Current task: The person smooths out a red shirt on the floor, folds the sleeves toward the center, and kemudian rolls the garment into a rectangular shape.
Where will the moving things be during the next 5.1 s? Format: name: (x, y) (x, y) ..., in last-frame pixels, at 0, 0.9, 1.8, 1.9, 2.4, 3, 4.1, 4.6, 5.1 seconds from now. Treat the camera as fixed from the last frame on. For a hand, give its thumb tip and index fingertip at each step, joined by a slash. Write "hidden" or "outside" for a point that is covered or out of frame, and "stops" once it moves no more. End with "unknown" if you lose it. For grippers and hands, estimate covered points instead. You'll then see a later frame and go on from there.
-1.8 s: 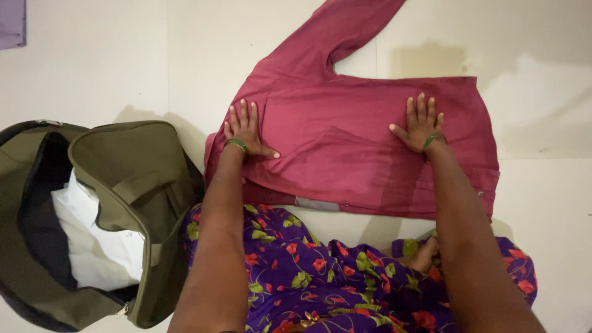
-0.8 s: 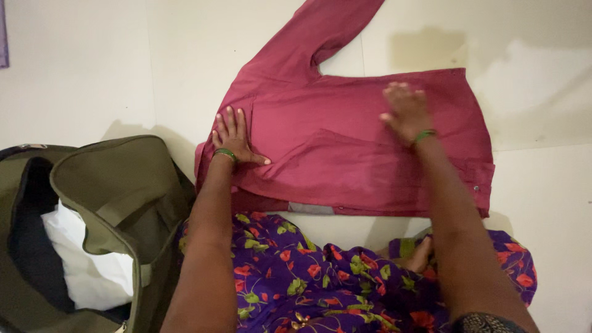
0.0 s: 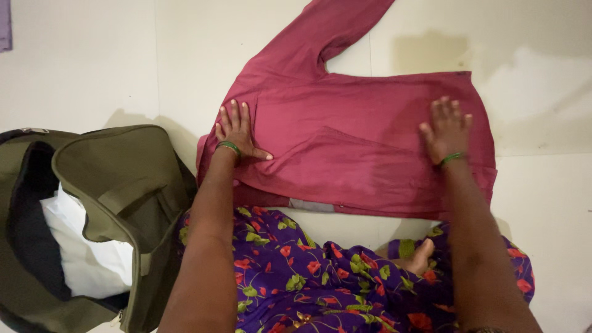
red long-sleeved shirt: (344, 134) (341, 126) (344, 164) (342, 171) (345, 173) (343, 169) (344, 167) (335, 178) (336, 173)
left hand: (271, 162)/(244, 103) (248, 80)/(227, 62) (246, 158)/(250, 156) (247, 182)/(249, 177) (227, 155)/(224, 155) (221, 136)/(214, 145) (220, 129)/(214, 129) (256, 145)/(251, 135) (252, 151)/(247, 140)
right hand: (422, 125)/(436, 101) (437, 86)/(435, 57) (445, 166)/(439, 160) (440, 181)/(435, 177) (445, 180)/(442, 172) (483, 147)/(482, 148) (481, 132)/(486, 139) (326, 147)/(338, 120) (428, 146)/(459, 137)

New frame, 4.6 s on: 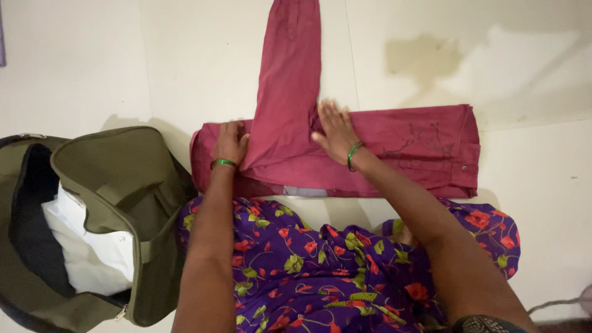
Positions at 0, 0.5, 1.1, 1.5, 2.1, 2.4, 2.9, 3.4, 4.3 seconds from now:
red long-sleeved shirt: (328, 163) (330, 159) (331, 159) (355, 163) (333, 165) (335, 165) (337, 167) (336, 164) (326, 174)
left hand: (246, 136)/(241, 126) (243, 143)/(238, 132) (281, 107)/(266, 95) (323, 173)/(325, 174) (251, 150)/(234, 136) (215, 142)/(197, 139) (212, 137)/(202, 126) (281, 145)/(260, 126) (267, 149)/(232, 126)
right hand: (318, 132)/(327, 103) (419, 125)/(449, 113) (380, 143)/(406, 119) (378, 142)/(404, 117) (374, 140)/(400, 116) (374, 141)/(400, 116) (376, 143)/(401, 117) (377, 140)/(403, 116) (318, 158)/(320, 129)

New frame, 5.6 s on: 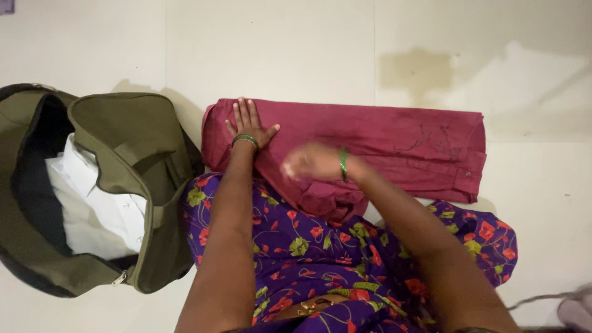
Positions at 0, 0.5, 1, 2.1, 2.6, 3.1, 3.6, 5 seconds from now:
red long-sleeved shirt: (347, 139) (353, 144) (342, 150) (340, 150) (341, 148) (339, 149) (341, 149) (345, 145)
left hand: (279, 126)/(248, 100) (280, 127)/(247, 101) (279, 131)/(246, 104) (288, 119)/(258, 95) (330, 131)/(321, 107) (269, 109)/(245, 90) (275, 109)/(244, 96) (267, 110)/(239, 96)
right hand: (293, 167)/(294, 171) (296, 133)/(306, 103) (434, 123)/(459, 108) (378, 133)/(416, 109) (379, 133)/(417, 109) (378, 135)/(416, 110) (377, 134)/(414, 109) (371, 110)/(401, 95)

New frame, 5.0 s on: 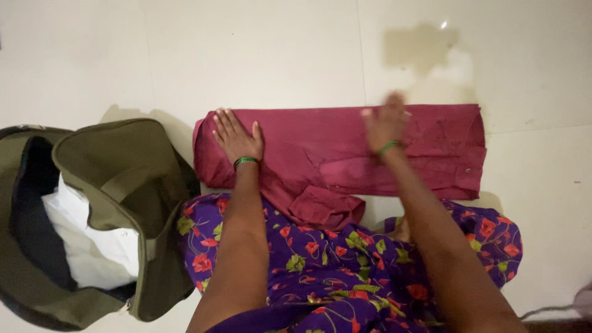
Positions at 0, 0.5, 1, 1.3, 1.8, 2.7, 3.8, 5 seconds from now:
red long-sleeved shirt: (338, 150) (327, 163) (334, 146) (332, 144) (336, 142) (331, 128) stops
left hand: (254, 122)/(225, 110) (255, 120)/(224, 110) (253, 118)/(222, 106) (251, 117)/(220, 105) (251, 112)/(220, 100) (251, 94)/(221, 76) (238, 108)/(220, 84) (242, 109)/(226, 85)
right hand: (361, 112)/(390, 93) (307, 138)/(315, 106) (414, 116)/(448, 97) (419, 109)/(458, 97) (425, 102)/(466, 91) (423, 92)/(464, 82) (424, 94)/(465, 83) (390, 97)/(416, 76)

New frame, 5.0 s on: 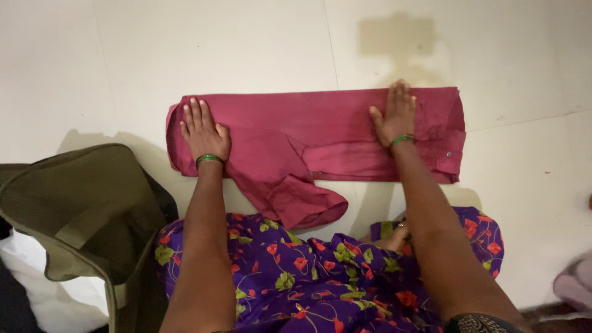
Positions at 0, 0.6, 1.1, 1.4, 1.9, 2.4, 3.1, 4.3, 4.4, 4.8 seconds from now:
red long-sleeved shirt: (314, 135) (312, 135) (312, 136) (310, 136) (312, 136) (313, 150) (315, 134) (320, 144) stops
left hand: (219, 125)/(200, 101) (227, 117)/(210, 91) (272, 116)/(254, 94) (228, 109)/(203, 92) (221, 111)/(189, 95) (226, 110)/(195, 94) (226, 110)/(196, 93) (230, 145)/(228, 125) (233, 156)/(243, 143) (245, 169)/(253, 164)
right hand: (371, 105)/(395, 83) (398, 103)/(431, 85) (398, 104)/(430, 85) (398, 105)/(430, 86) (398, 104)/(430, 85) (289, 120)/(303, 87) (421, 109)/(446, 90) (337, 160)/(340, 141) (310, 191)/(307, 162) (339, 169)/(341, 157)

